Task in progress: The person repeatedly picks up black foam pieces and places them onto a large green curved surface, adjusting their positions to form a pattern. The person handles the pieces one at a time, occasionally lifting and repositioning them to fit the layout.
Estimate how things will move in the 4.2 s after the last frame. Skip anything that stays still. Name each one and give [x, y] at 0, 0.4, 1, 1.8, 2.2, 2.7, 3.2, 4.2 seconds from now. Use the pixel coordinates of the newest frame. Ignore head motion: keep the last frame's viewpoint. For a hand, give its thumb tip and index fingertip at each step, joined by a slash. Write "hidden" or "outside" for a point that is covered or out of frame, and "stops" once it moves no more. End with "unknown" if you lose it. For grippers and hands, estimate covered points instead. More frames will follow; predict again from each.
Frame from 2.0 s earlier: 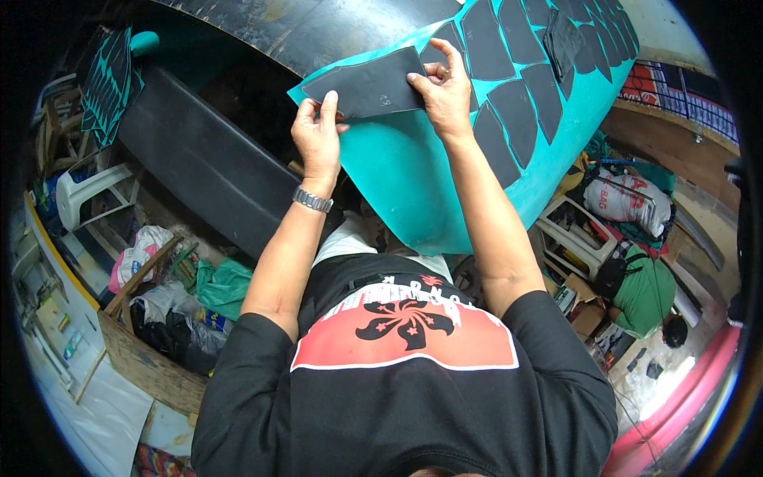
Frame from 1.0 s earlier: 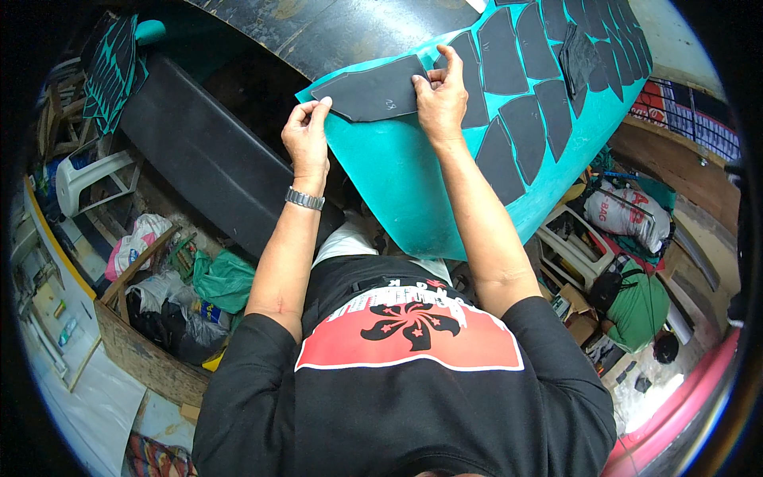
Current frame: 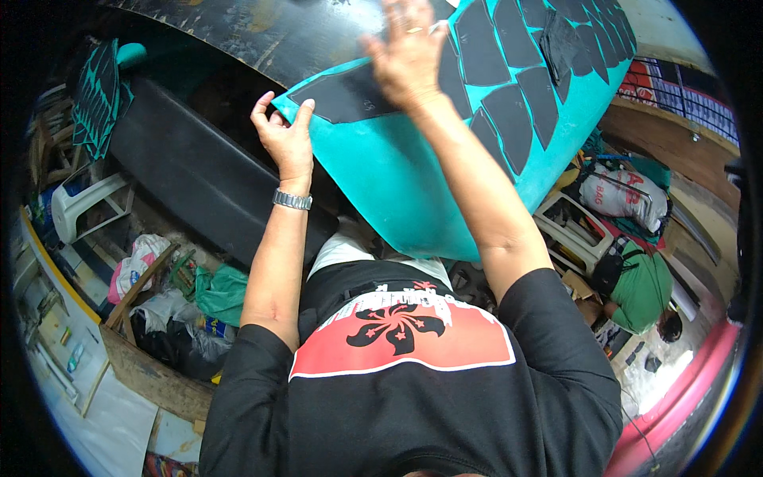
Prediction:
black foam pattern piece: [342, 95] [355, 83] stops
black foam pattern piece: hidden hidden hidden [551, 33] [560, 35] [621, 104] [443, 148] [380, 147]
left hand: [311, 101]/[272, 93] [315, 100]/[280, 88] [335, 81]/[309, 42] [525, 74]/[529, 42] [546, 44]/[535, 26] [563, 74]/[555, 57] [446, 156]/[444, 140] [347, 145]/[331, 112]
right hand: [361, 47]/[382, 4] [332, 53]/[338, 14] [347, 35]/outside [536, 45]/[558, 26] [526, 34]/[549, 21] [634, 111]/[651, 113] [488, 174]/[527, 134] [420, 151]/[444, 110]

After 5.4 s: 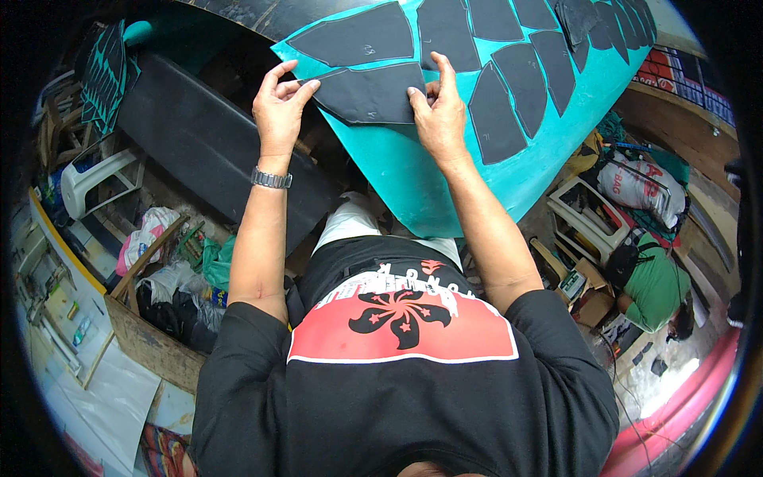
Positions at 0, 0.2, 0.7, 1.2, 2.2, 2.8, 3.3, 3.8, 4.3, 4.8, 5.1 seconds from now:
black foam pattern piece: [367, 94] [367, 94] [366, 95] [368, 98] [365, 96] [372, 100] [341, 103] [344, 92] stops
black foam pattern piece: hidden hidden hidden hidden hidden hidden hidden [584, 13] [584, 13] [594, 16] [621, 33]
left hand: [317, 84]/[296, 62] [317, 84]/[295, 62] [311, 81]/[290, 61] [312, 79]/[291, 60] [305, 81]/[306, 84] [339, 80]/[332, 77] [323, 73]/[323, 68] [420, 92]/[417, 47] [471, 68]/[471, 37] [563, 47]/[566, 17] [558, 56]/[561, 29]
right hand: [412, 92]/[435, 56] [411, 93]/[434, 57] [407, 98]/[435, 59] [407, 102]/[433, 61] [409, 92]/[436, 55] [412, 96]/[447, 40] [330, 80]/[342, 31] [498, 25]/[539, 5] [555, 23]/outside [555, 18]/[579, 4] [622, 42]/[647, 52]

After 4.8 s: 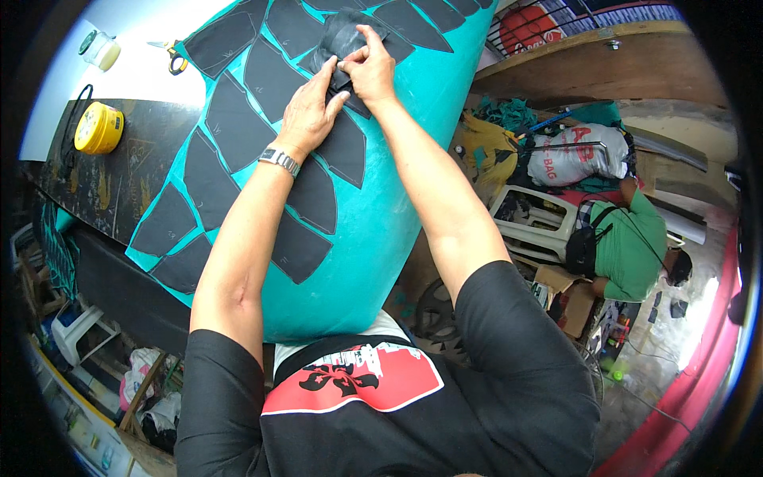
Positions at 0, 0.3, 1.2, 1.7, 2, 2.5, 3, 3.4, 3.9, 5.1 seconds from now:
black foam pattern piece: [345, 38] [382, 30] [287, 319] [249, 282] [253, 279] [253, 276] [254, 275] [256, 274] [268, 285] [258, 269]
left hand: [347, 96]/[335, 60] [352, 108]/[343, 75] [298, 287]/[286, 245] [237, 240]/[229, 228] [240, 239]/[226, 221] [237, 241]/[228, 221] [238, 241]/[228, 221] [243, 241]/[228, 221] [265, 254]/[259, 224] [249, 253]/[253, 222]
right hand: [339, 64]/[356, 29] [423, 32]/[461, 17] [310, 257]/[324, 208] [285, 274]/[300, 236] [289, 269]/[303, 234] [289, 269]/[302, 234] [290, 269]/[301, 234] [291, 269]/[301, 235] [290, 264]/[302, 232] [283, 258]/[296, 225]

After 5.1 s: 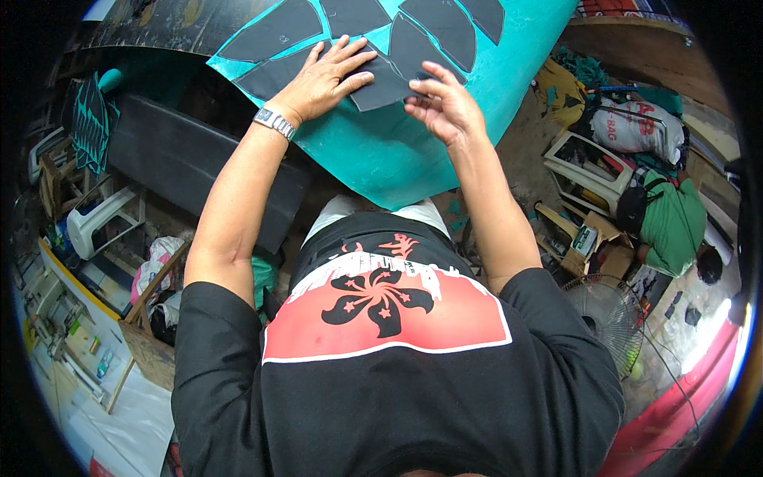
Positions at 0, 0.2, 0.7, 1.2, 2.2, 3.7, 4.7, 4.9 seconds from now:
black foam pattern piece: [380, 86] [381, 94] [377, 73] [377, 89] [378, 105] [394, 99] stops
left hand: [363, 78]/[373, 53] [370, 86]/[373, 54] [362, 86]/[365, 51] [345, 114]/[380, 58] [345, 134]/[393, 76] [405, 111]/[387, 65] [408, 113]/[394, 67] [405, 105]/[389, 57]
right hand: [410, 82]/[420, 63] [409, 101]/[423, 80] [407, 59]/[430, 42] [408, 84]/[427, 63] [406, 105]/[429, 61] [399, 52]/[356, 39] [419, 82]/[432, 42] [395, 67]/[424, 21]

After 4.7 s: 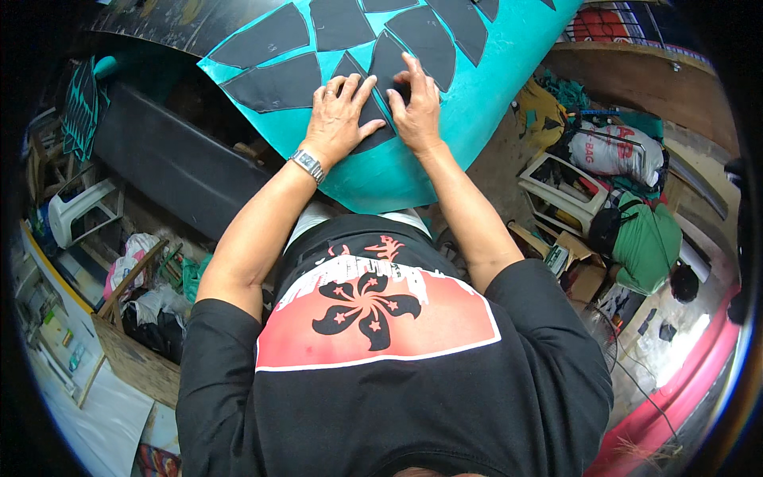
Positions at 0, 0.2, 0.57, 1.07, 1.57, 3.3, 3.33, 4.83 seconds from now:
left hand: [382, 123]/[373, 77] [380, 115]/[369, 68] [375, 107]/[367, 64] [395, 120]/[385, 73] [397, 88]/[393, 45] [473, 9]/outside [482, 3]/outside outside
right hand: [395, 93]/[411, 56] [374, 78]/[405, 34] [367, 59]/[411, 17] [395, 36]/[437, 16] [393, 48]/[430, 23] outside outside outside

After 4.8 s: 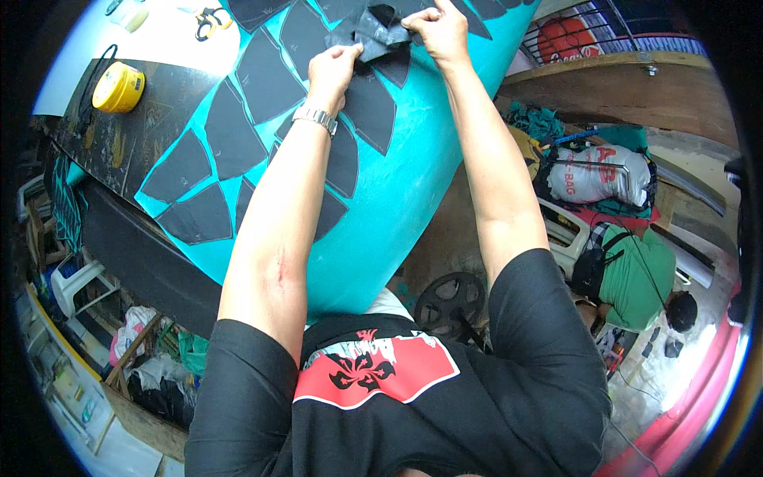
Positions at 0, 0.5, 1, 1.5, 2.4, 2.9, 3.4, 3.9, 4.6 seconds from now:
black foam pattern piece: [386, 30] [518, 26] [318, 277] [239, 311] [236, 276] [217, 336] [223, 279] [245, 277] [210, 308]
left hand: [359, 46]/[356, 53] [352, 62]/[341, 54] [293, 293]/[313, 208] [238, 286]/[238, 264] [223, 233]/[214, 210] [257, 317]/[256, 293] [234, 271]/[235, 252] [229, 252]/[225, 238] [235, 279]/[237, 263]
right hand: [407, 24]/outside [533, 20]/[569, 19] [349, 259]/[350, 171] [275, 300]/[280, 250] [272, 282]/[282, 249] [237, 315]/[196, 305] [260, 276]/[285, 231] [275, 274]/[288, 242] [230, 267]/[173, 251]

